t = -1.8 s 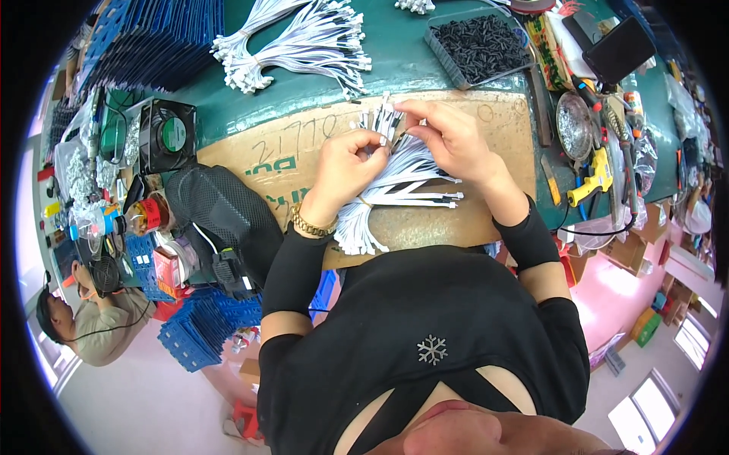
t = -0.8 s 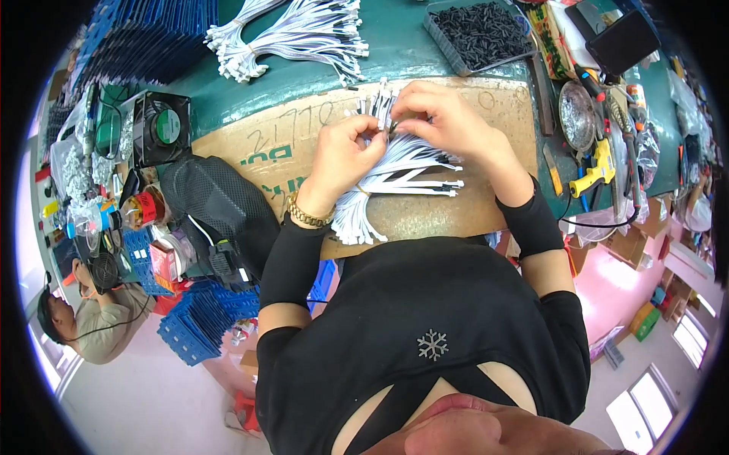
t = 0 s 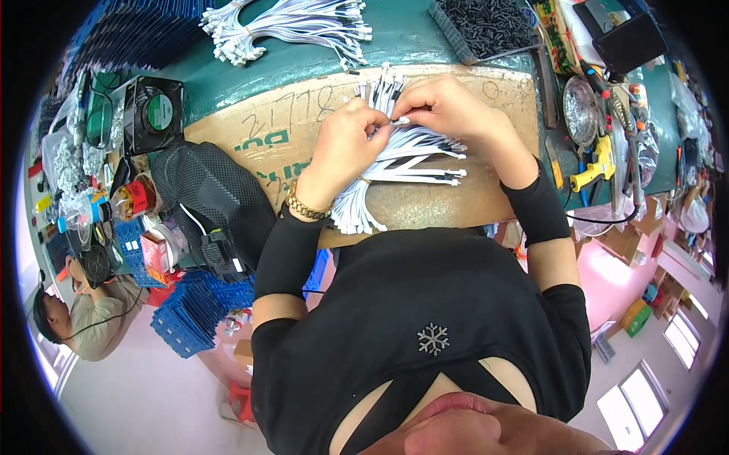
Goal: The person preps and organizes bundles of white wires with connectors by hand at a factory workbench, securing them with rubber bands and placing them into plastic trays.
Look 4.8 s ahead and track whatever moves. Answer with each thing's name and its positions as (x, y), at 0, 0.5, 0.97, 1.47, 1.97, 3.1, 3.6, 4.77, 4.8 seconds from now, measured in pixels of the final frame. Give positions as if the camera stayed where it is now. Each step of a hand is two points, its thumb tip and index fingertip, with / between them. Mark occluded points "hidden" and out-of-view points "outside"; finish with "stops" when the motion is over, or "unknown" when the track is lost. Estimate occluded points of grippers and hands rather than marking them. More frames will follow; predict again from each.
left hand: (386, 130)/(384, 125) (392, 134)/(386, 129) (389, 133)/(384, 129) (383, 128)/(374, 127) (379, 126)/(370, 127) (382, 127)/(382, 117) (376, 110)/(379, 106) stops
right hand: (404, 119)/(396, 112) (416, 125)/(396, 115) (398, 115)/(403, 109) (411, 109)/(405, 101) (414, 117)/(404, 112) (404, 109)/(394, 104) (471, 35)/(471, 22) (403, 70)/(402, 68) (405, 71)/(403, 68)

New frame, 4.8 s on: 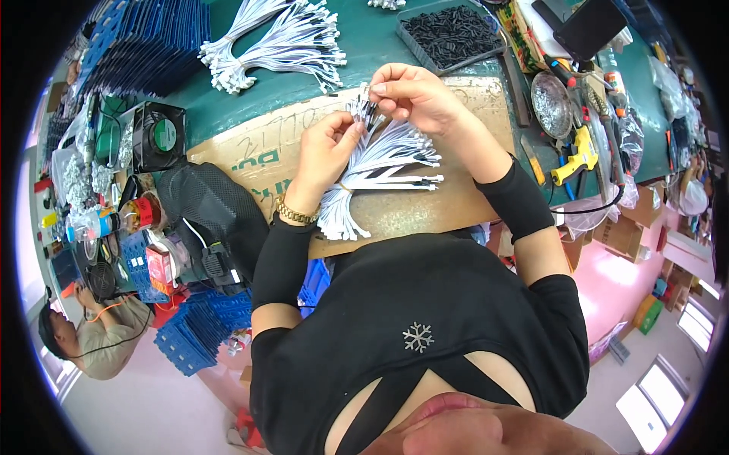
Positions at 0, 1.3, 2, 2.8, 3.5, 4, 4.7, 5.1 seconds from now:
left hand: (360, 126)/(359, 125) (359, 127)/(359, 126) (360, 127)/(360, 127) (359, 127)/(359, 128) (360, 128)/(359, 129) (362, 129)/(359, 129) (365, 137)/(359, 135) (366, 141)/(359, 138)
right hand: (375, 88)/(373, 86) (361, 105)/(359, 103) (386, 86)/(381, 75) (361, 101)/(360, 98) (360, 102)/(360, 99) (360, 112)/(357, 106) (370, 128)/(365, 121) (375, 129)/(364, 117)

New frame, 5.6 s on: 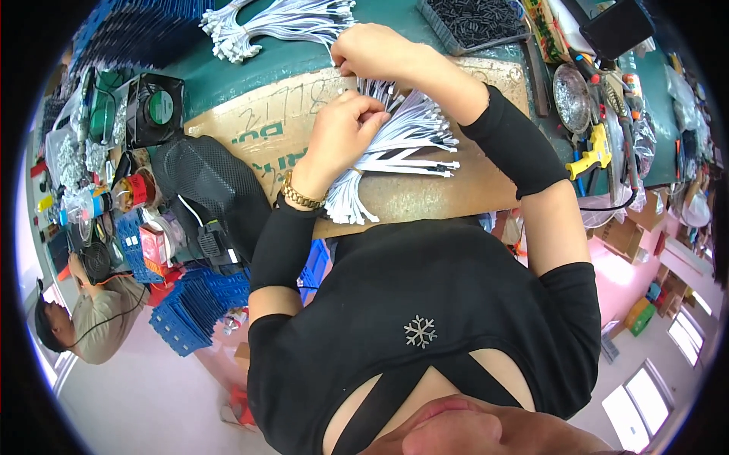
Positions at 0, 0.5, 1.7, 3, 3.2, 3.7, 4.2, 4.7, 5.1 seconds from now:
left hand: (386, 118)/(381, 111) (378, 120)/(375, 114) (406, 100)/(407, 86) (387, 97)/(384, 67) (387, 96)/(382, 64) (387, 97)/(384, 69) stops
right hand: (349, 70)/(344, 64) (392, 58)/(389, 49) (433, 63)/(434, 60) (403, 87)/(395, 83) (401, 93)/(396, 90) (447, 17)/(446, 11) (457, 17)/(457, 13) (408, 74)/(404, 70) (406, 77)/(402, 73)

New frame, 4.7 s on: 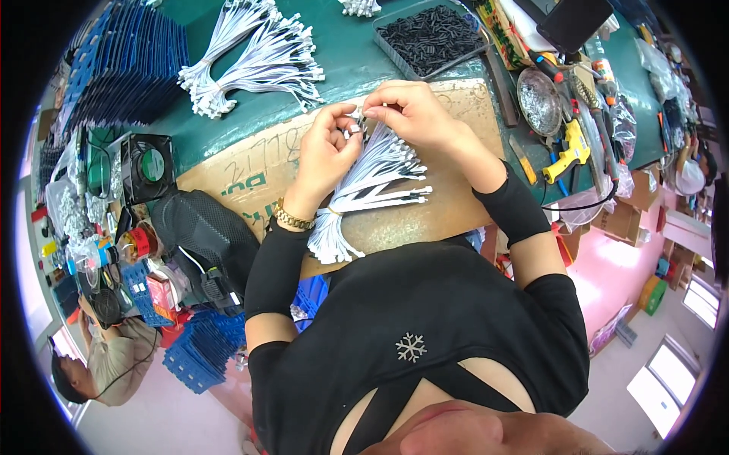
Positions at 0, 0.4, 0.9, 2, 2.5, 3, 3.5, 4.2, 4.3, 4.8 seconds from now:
left hand: (359, 136)/(352, 110) (360, 138)/(352, 110) (358, 137)/(358, 122) (363, 148)/(360, 140) (364, 149)/(360, 141) (362, 148)/(349, 97) (362, 148)/(332, 90) (358, 150)/(358, 110) (357, 149)/(358, 113) (362, 149)/(366, 123)
right hand: (370, 112)/(366, 109) (369, 116)/(365, 112) (368, 132)/(367, 123) (374, 141)/(369, 133) (376, 142)/(366, 136) (376, 142)/(369, 134) (374, 141)/(371, 134) (373, 146)/(369, 133) (377, 138)/(370, 121) (381, 124)/(375, 113)

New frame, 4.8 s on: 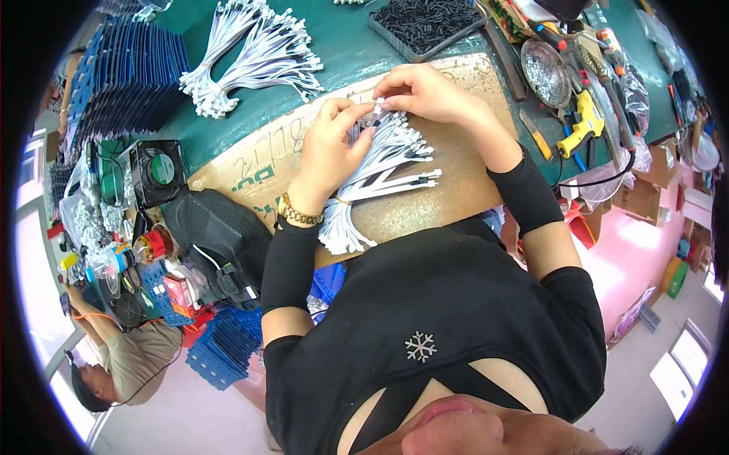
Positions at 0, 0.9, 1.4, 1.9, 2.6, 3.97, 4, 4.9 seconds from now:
left hand: (369, 133)/(369, 106) (368, 125)/(364, 120) (360, 125)/(355, 125) (359, 126)/(355, 124) (360, 126)/(356, 124) (371, 120)/(369, 112) (370, 121)/(368, 113) (365, 129)/(361, 122)
right hand: (386, 106)/(379, 96) (416, 34)/(413, 24) (399, 40)/(398, 32) (373, 100)/(363, 94) (369, 101)/(360, 96) (430, 31)/(422, 23) (429, 31)/(421, 23) (391, 84)/(381, 74)

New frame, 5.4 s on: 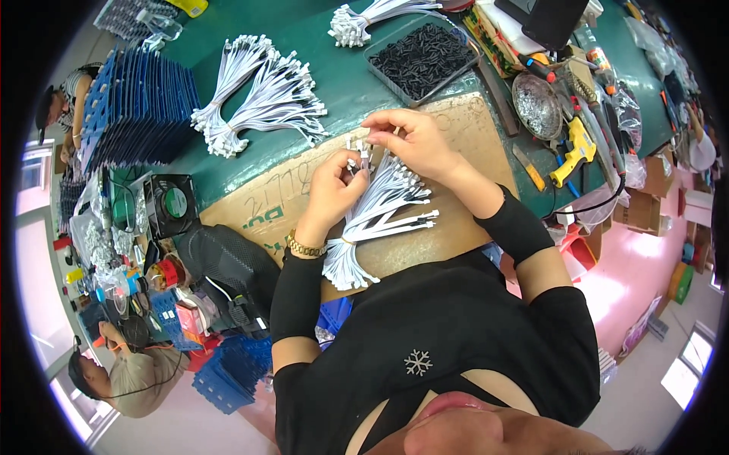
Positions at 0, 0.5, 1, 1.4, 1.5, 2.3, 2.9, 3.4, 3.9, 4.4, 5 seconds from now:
left hand: (365, 172)/(361, 168) (365, 173)/(361, 168) (365, 173)/(362, 166) (367, 174)/(364, 164) (367, 174)/(364, 164) (373, 175)/(367, 164) (373, 176)/(363, 158) (369, 175)/(361, 151) (374, 171)/(383, 143) (366, 171)/(363, 162) (356, 201)/(357, 196)
right hand: (373, 138)/(365, 126) (368, 149)/(360, 138) (373, 158)/(357, 130) (373, 164)/(355, 130) (378, 166)/(359, 144) (385, 164)/(378, 157) (379, 156)/(374, 142) (389, 163)/(383, 149) (389, 157)/(381, 154) (382, 158)/(386, 157) (371, 164)/(370, 156)

